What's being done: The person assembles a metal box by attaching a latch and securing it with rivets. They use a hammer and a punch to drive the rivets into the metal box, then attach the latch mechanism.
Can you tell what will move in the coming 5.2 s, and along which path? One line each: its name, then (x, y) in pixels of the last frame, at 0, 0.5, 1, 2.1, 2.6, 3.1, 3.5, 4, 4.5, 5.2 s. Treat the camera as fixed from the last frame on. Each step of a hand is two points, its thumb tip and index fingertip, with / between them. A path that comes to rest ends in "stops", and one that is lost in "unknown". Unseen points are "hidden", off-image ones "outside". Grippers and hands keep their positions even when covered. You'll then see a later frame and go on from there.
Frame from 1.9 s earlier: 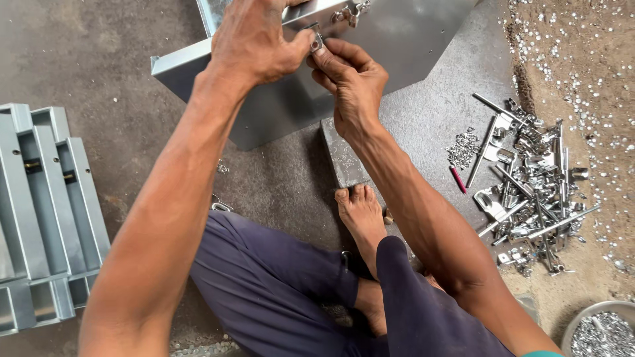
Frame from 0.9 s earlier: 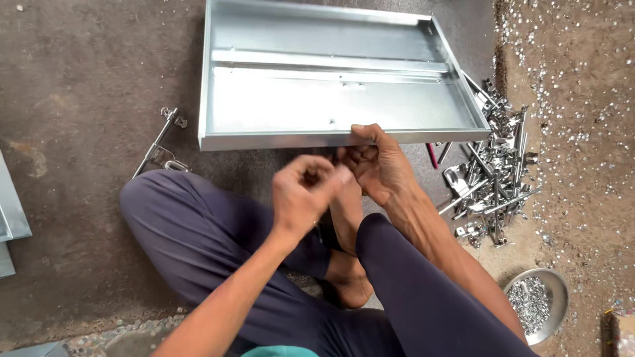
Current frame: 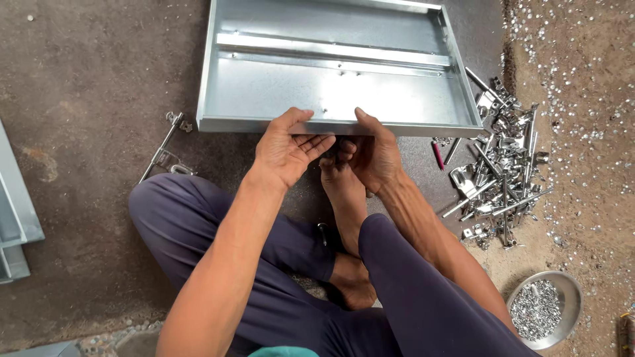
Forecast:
shallow sheet-metal box panel: (332, 63) (334, 67) (314, 88) (310, 103) (316, 106) (320, 108) (320, 107) (325, 104) (342, 84) (340, 87)
wooden-handled hammer: (367, 183) (367, 183) (367, 183) (400, 192) (378, 181) (367, 164) (505, 215) (382, 192) hidden hidden
left hand: (307, 111)/(313, 117) (313, 129)/(316, 131) (313, 162)/(314, 159) (305, 170)/(306, 165) (306, 173)/(305, 167) (306, 173)/(307, 164) (308, 172)/(308, 165) (307, 169)/(310, 162) (320, 125)/(325, 123) (314, 141)/(318, 145)
right hand: (363, 111)/(345, 127) (358, 122)/(358, 125) (375, 151)/(387, 142) (348, 182)/(349, 170) (332, 179)/(328, 161) (334, 176)/(338, 167) (332, 184)/(331, 168) (329, 186)/(335, 171) (355, 148)/(372, 126) (363, 147)/(362, 124)

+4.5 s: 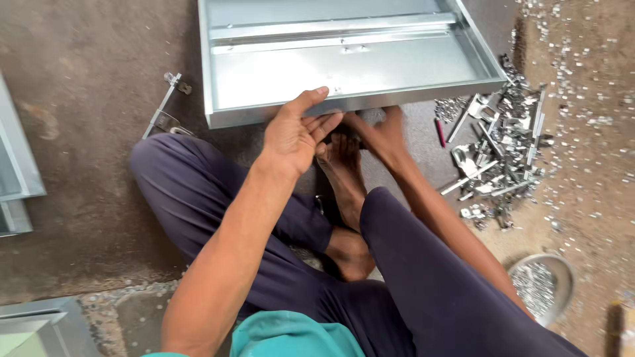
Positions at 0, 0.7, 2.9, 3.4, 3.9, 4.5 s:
shallow sheet-metal box panel: (342, 48) (340, 55) (338, 76) (343, 72) (346, 74) (352, 80)
wooden-handled hammer: hidden hidden (381, 115) (413, 87) (409, 83) (386, 128)
left hand: (317, 89)/(323, 89) (310, 108)/(314, 113) (273, 79)/(245, 65) (269, 77)/(241, 69) (279, 73)/(248, 56) (275, 81)/(246, 66)
right hand: (352, 121)/(372, 100) (361, 119)/(361, 93) (395, 160)/(400, 174) (383, 129)/(403, 113) (390, 105)/(399, 101) (403, 172)/(399, 178)

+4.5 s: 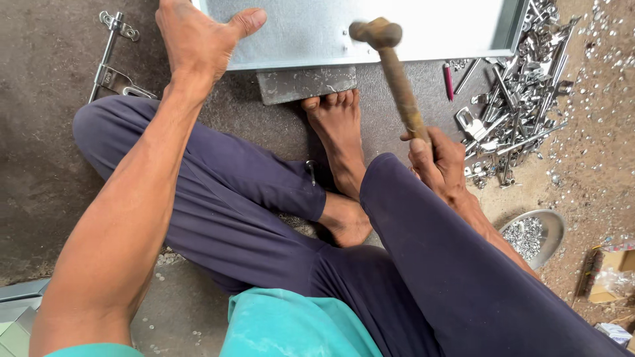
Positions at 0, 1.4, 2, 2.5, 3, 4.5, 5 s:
shallow sheet-metal box panel: (357, 18) outside outside outside (341, 31) stops
wooden-handled hammer: (399, 87) (424, 118) (404, 60) (437, 151) stops
steel sliding bolt latch: (107, 58) (107, 58) (107, 58) (107, 58) (156, 36) outside outside
left hand: (258, 21)/outside (246, 12)/outside outside (169, 13)/(146, 4) (167, 19)/(159, 10) outside outside
right hand: (415, 145)/(409, 150) (411, 151)/(415, 157) (416, 62)/(414, 46) (468, 21)/(457, 54) (480, 19)/(484, 17) outside unknown

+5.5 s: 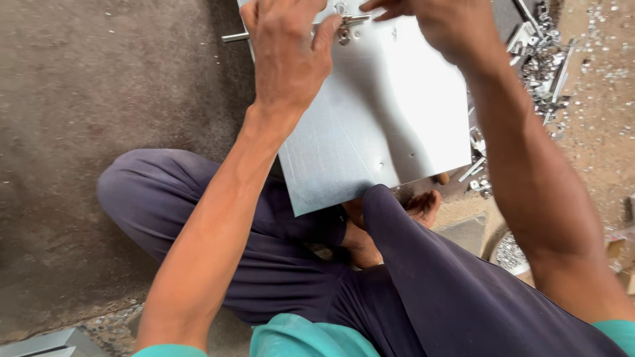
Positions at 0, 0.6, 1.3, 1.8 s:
shallow sheet-metal box panel: (367, 94) (367, 94) (367, 94) (345, 70)
steel sliding bolt latch: (296, 28) (282, 35) (267, 36) (273, 36)
left hand: (336, 16)/(327, 1) (335, 25)/(333, 5) (339, 18)/(335, 11) (304, 112)/(276, 39)
right hand: outside (357, 24)/(356, 22) (352, 28)/(359, 22) (359, 20)/outside

